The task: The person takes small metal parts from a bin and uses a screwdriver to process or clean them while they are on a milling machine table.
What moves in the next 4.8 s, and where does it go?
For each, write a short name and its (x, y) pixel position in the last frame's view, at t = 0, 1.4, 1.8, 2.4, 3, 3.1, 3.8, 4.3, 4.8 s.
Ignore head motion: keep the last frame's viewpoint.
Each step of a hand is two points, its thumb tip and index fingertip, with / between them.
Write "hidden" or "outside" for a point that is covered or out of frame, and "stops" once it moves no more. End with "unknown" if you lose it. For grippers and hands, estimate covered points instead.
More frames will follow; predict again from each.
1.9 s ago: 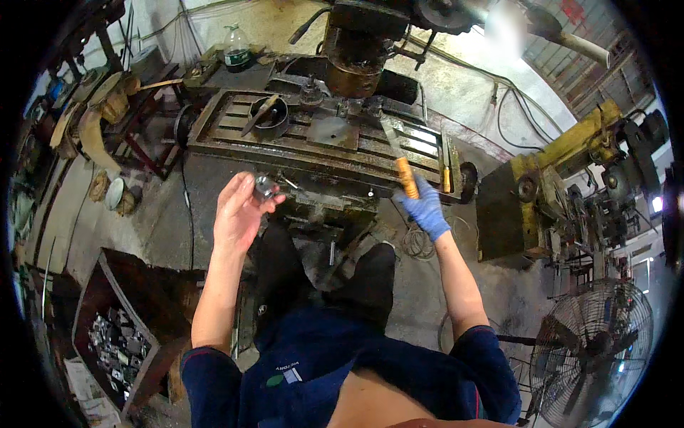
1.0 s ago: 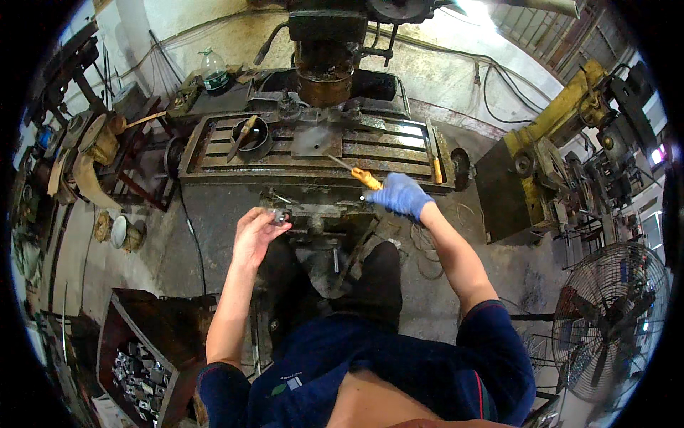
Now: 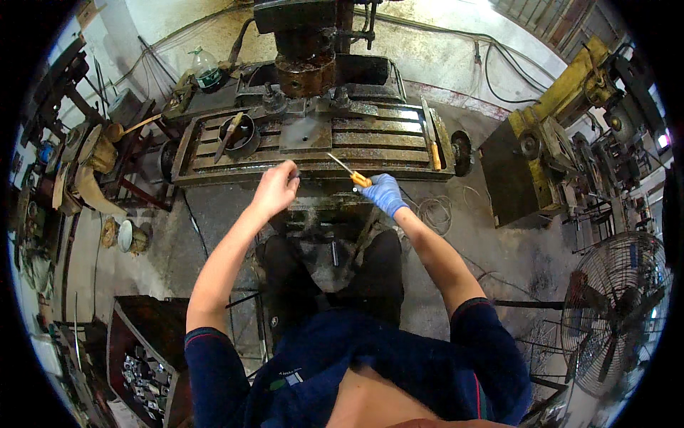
long machine feed lever: outside outside outside outside (487, 35) (487, 35) (487, 37) (481, 49) (480, 49)
small metal block: (293, 177) (308, 112) (304, 111) (303, 111) (307, 110) (306, 111) stops
left hand: (295, 179)/(292, 172) (308, 120)/(307, 115) (306, 118)/(295, 110) (306, 117)/(302, 106) (308, 116)/(299, 111) (307, 116)/(297, 113) (305, 116)/(297, 114) (306, 116)/(301, 108) (303, 117)/(301, 108)
right hand: (355, 185)/(364, 184) (465, 248)/(470, 230) (550, 88)/(543, 73) unknown

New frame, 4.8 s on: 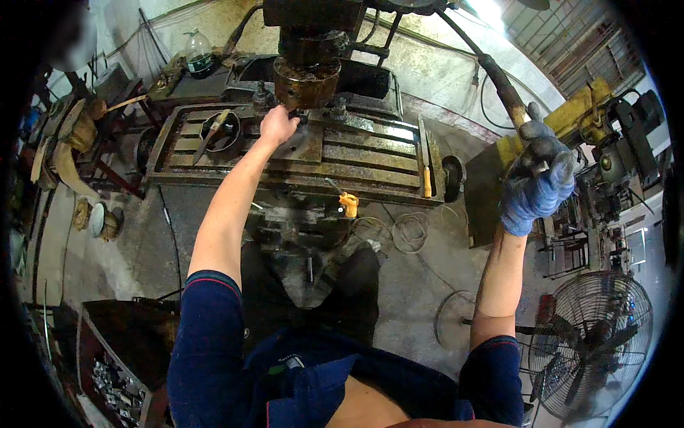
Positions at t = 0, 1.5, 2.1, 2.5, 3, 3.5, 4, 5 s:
yellow-handled file tool: (345, 198) (345, 198) (345, 198) (345, 198) (345, 198) (345, 198) (362, 177) (320, 211)
long machine feed lever: (502, 86) (484, 95) (499, 90) (509, 75) (554, 23) (561, 12) stops
small metal block: hidden hidden hidden hidden hidden (98, 309) (216, 228) (235, 243)
left hand: (297, 122)/(296, 110) (114, 316)/(111, 312) (111, 325)/(110, 326) (105, 323)/(103, 321) (102, 321)/(103, 326) (92, 329)/(89, 303) (217, 235)/(216, 212) (233, 224)/(235, 235)
right hand: (566, 157)/(539, 142) (525, 171)/(500, 155) (550, 164)/(525, 142) (573, 145)/(552, 117) unknown

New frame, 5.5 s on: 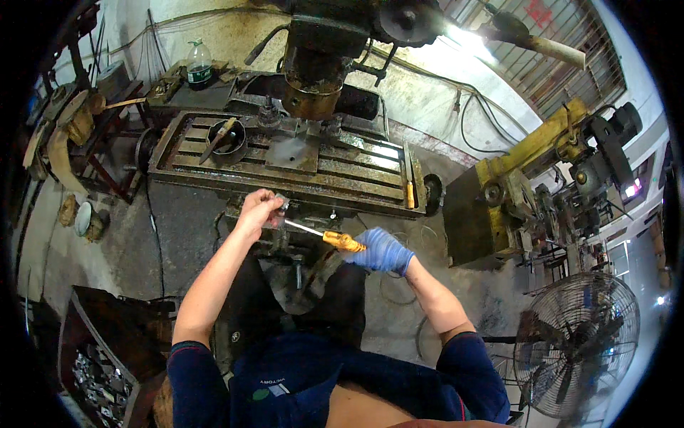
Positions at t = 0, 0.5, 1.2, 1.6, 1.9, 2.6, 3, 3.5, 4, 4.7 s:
yellow-handled file tool: (327, 236) (334, 206) stops
long machine feed lever: (527, 42) (527, 42) (527, 42) (532, 44) (493, 90) (479, 111) (480, 110) (467, 110) (471, 122) (469, 110)
small metal block: (281, 204) (292, 142) (297, 130) (300, 129) (298, 131) (295, 132) hidden hidden hidden hidden
left hand: (281, 200)/(274, 202) (291, 148)/(290, 141) (298, 136)/(289, 127) (301, 135)/(295, 123) (301, 135)/(287, 132) (295, 138)/(292, 127) (201, 168)/(194, 155) (202, 208)/(195, 186) (78, 329)/(63, 305) (102, 313)/(96, 302)
right hand: (344, 253)/(360, 250) (335, 220)/(343, 217) (442, 205)/(446, 197) (591, 69)/(575, 49) (563, 146)/(542, 132) (524, 162)/(504, 156) (523, 158)/(502, 159) (508, 166)/(487, 170) (479, 165)/(479, 162) (500, 164)/(490, 145)

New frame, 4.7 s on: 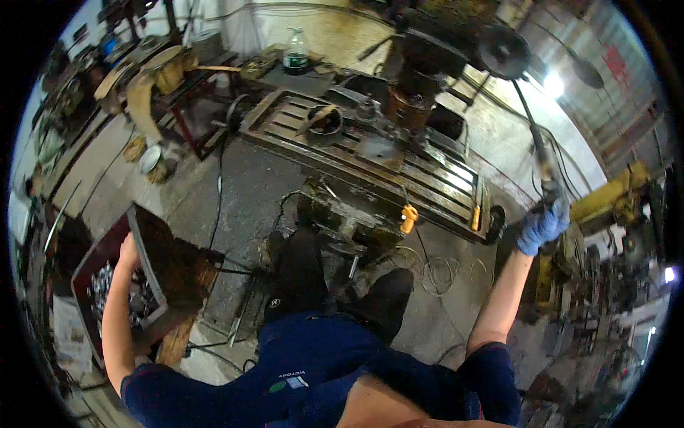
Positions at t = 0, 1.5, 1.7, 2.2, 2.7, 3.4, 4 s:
yellow-handled file tool: (409, 211) (409, 211) (409, 211) (409, 211) (429, 203) (405, 158) (395, 235)
long machine feed lever: (540, 147) (592, 108) (592, 107) (592, 93) stops
small metal block: hidden hidden hidden hidden (101, 222) (319, 222) (354, 203)
left hand: (148, 242)/(144, 231) (134, 253)/(138, 255) (133, 243)/(142, 244) (126, 248)/(127, 248) (88, 218)/(92, 208) (323, 232)/(325, 212) (349, 190)/(351, 207)
right hand: (558, 198)/(552, 180) (616, 123)/(627, 111) (617, 134)/(627, 122) (419, 231)/(419, 230) (410, 220)/(417, 214) (403, 178)/(416, 183) (399, 265)/(410, 265)

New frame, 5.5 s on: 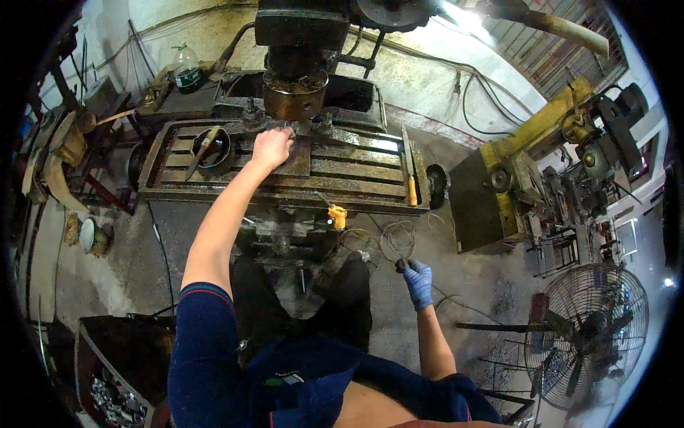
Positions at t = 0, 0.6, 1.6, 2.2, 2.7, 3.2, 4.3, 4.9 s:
long machine feed lever: (538, 20) (538, 20) (483, 90) (475, 92) (482, 91) (479, 99) (458, 104) (464, 105)
wooden oil brush: (202, 152) (202, 152) (202, 152) (205, 146) (198, 149) (262, 133) (286, 150) (279, 149)
left hand: (290, 141)/(289, 134) (280, 137)/(278, 124) (286, 138)/(274, 136) (211, 155)/(206, 135) (188, 160)/(187, 152) (265, 137)/(265, 134) (274, 156)/(278, 151) (267, 159)/(269, 152)
right hand: (401, 264)/(401, 264) (577, 77)/(577, 54) (553, 146)/(525, 141) (541, 163)/(516, 153) (546, 155)/(521, 142) (543, 165)/(515, 158) (505, 180)/(483, 185) (511, 179)/(488, 169)

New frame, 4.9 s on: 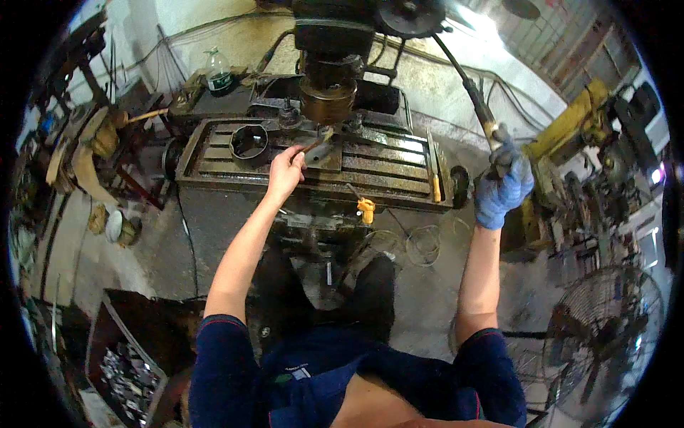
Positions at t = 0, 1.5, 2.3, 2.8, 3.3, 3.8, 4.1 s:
yellow-handled file tool: (362, 202) (362, 202) (362, 201) (351, 174) (339, 174) (318, 252) (303, 275)
long machine feed lever: (477, 101) hidden (530, 28) (530, 28) (530, 28) hidden hidden
wooden oil brush: (314, 144) (295, 135) (239, 142) stops
left hand: (303, 153)/(304, 148) (284, 145)/(284, 140) (238, 157)/(233, 150) (247, 215)/(245, 206) (257, 230)/(255, 219) (278, 221)/(281, 208) (244, 264)/(244, 250)
right hand: (520, 163)/(501, 158) (589, 67)/(593, 52) (358, 222)/(361, 220) (365, 198)/(384, 190) (351, 191)/(370, 190) (342, 271)/(353, 265) (335, 287)/(338, 279)

